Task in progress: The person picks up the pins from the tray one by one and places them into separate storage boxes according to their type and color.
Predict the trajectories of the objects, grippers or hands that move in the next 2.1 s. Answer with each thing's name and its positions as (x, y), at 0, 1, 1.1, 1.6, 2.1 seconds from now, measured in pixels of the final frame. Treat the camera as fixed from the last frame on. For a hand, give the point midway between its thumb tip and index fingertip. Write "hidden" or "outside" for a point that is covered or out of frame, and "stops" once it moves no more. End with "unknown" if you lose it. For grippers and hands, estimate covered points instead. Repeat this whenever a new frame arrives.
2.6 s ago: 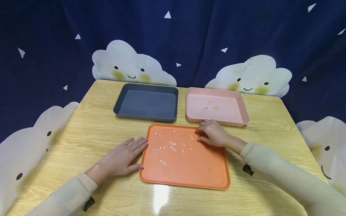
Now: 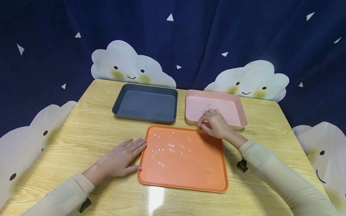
gold safety pin: (198, 125) (204, 105) (203, 103) (199, 98) (191, 102)
right hand: (201, 125) (206, 106) (205, 104) (201, 99) unknown

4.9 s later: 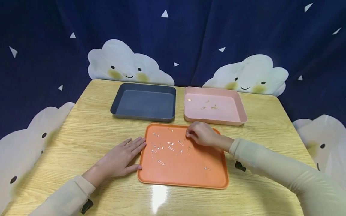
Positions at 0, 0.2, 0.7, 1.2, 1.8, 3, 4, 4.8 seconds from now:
gold safety pin: (188, 137) (188, 135) (193, 129) (204, 117) (214, 107) (211, 100) (216, 106) (216, 106)
right hand: (189, 136) (189, 134) (196, 128) (206, 118) (216, 108) (214, 98) (192, 148) (192, 149)

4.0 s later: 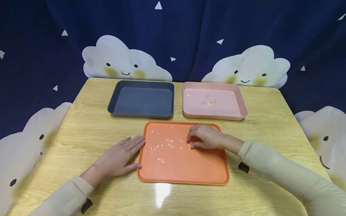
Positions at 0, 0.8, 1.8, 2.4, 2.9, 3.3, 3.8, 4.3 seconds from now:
gold safety pin: (189, 147) (188, 146) (191, 133) (198, 119) (207, 102) (207, 97) (201, 101) (201, 101)
right hand: (191, 145) (191, 146) (195, 132) (202, 118) (212, 101) (213, 96) (207, 93) (186, 121)

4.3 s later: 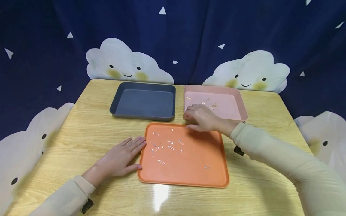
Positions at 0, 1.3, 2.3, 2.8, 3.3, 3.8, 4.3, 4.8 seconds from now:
gold safety pin: (171, 129) (170, 132) (171, 131) (178, 128) (190, 121) (204, 110) (212, 102) (209, 96)
right hand: (187, 123) (172, 132) (173, 130) (180, 126) (193, 119) (206, 111) (216, 103) (214, 95)

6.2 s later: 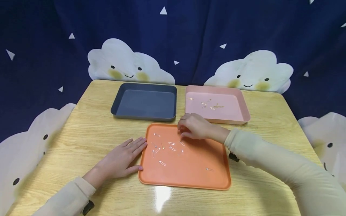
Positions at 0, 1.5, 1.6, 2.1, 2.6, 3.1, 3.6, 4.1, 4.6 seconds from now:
gold safety pin: (163, 146) (162, 142) (162, 141) (164, 141) (165, 139) (174, 134) (187, 124) (204, 111) (213, 107)
right hand: (182, 133) (165, 141) (166, 141) (169, 139) (171, 136) (177, 132) (189, 122) (206, 110) (216, 106)

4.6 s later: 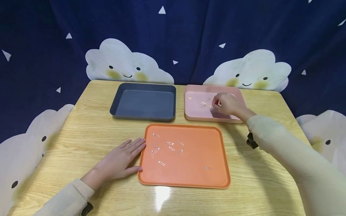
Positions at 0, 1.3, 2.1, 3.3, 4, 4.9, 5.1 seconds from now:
gold safety pin: (213, 106) (216, 96) hidden (210, 102) stops
right hand: (215, 106) (220, 94) (211, 110) (222, 158) stops

